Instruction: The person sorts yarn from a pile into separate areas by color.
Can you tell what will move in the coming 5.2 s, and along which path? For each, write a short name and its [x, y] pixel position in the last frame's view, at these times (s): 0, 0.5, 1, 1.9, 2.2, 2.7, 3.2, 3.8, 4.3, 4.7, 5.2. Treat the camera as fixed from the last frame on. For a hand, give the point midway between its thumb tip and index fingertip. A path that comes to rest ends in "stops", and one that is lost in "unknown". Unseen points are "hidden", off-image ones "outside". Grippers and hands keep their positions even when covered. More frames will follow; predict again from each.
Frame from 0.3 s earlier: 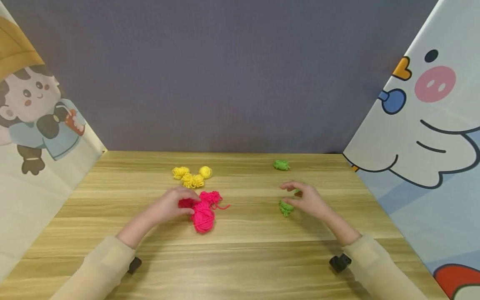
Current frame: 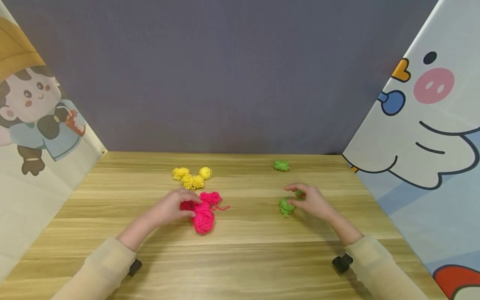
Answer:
green yarn bundle with loose end: [287, 207] [288, 206] [287, 205] [282, 205] [278, 205] [269, 211] [264, 217] stops
left hand: [199, 211] [201, 214] [201, 214] [200, 215] [200, 215] [200, 215] [200, 212] [189, 206] [185, 206] stops
right hand: [289, 197] [289, 202] [286, 205] [280, 206] [276, 206] [267, 211] [262, 217] [260, 218] [259, 220] [262, 215] [275, 207]

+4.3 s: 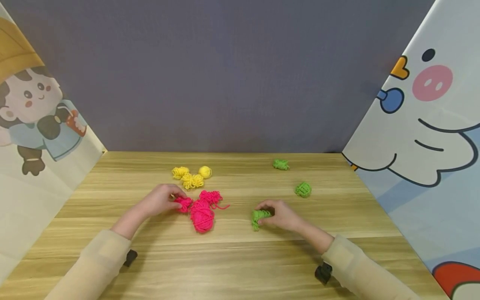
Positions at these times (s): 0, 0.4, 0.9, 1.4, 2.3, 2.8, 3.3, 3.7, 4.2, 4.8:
right hand: [258, 218] [262, 213] [274, 205] [287, 197] [308, 185] [306, 184] stops

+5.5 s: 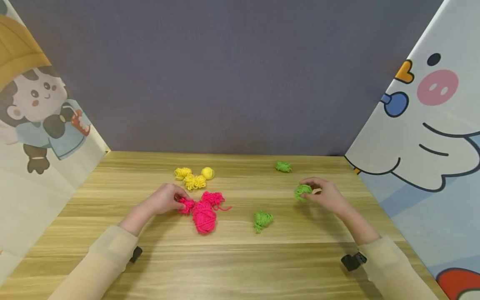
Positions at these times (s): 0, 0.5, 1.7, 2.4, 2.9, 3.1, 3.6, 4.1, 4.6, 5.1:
round green yarn ball: [303, 193] [297, 196] [282, 216] [277, 220] stops
right hand: [303, 190] [297, 194] [284, 215] [278, 219] [278, 220] [278, 220] [280, 216] [282, 206] [285, 193] [289, 179]

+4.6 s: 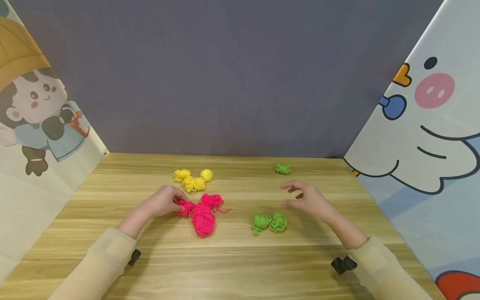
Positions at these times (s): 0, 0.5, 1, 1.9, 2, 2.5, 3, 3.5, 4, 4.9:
right hand: [285, 196] [288, 181] [292, 170] [289, 163] [289, 163] [290, 163] [290, 165] [289, 166] [286, 168] [284, 170]

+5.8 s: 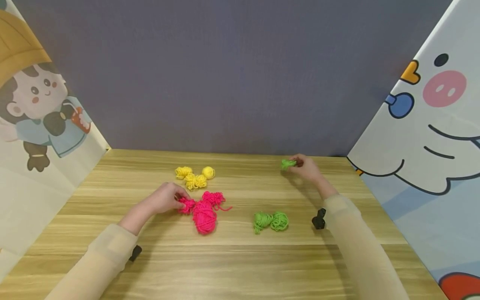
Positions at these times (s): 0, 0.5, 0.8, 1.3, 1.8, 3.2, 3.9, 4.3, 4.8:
small oblong green yarn bundle: [288, 164] [290, 163] [291, 163] [295, 163] [295, 169] [282, 210] [273, 226] [272, 232] [272, 234]
right hand: [292, 165] [294, 164] [296, 164] [300, 165] [300, 170] [287, 214] [279, 231] [277, 236] [276, 238]

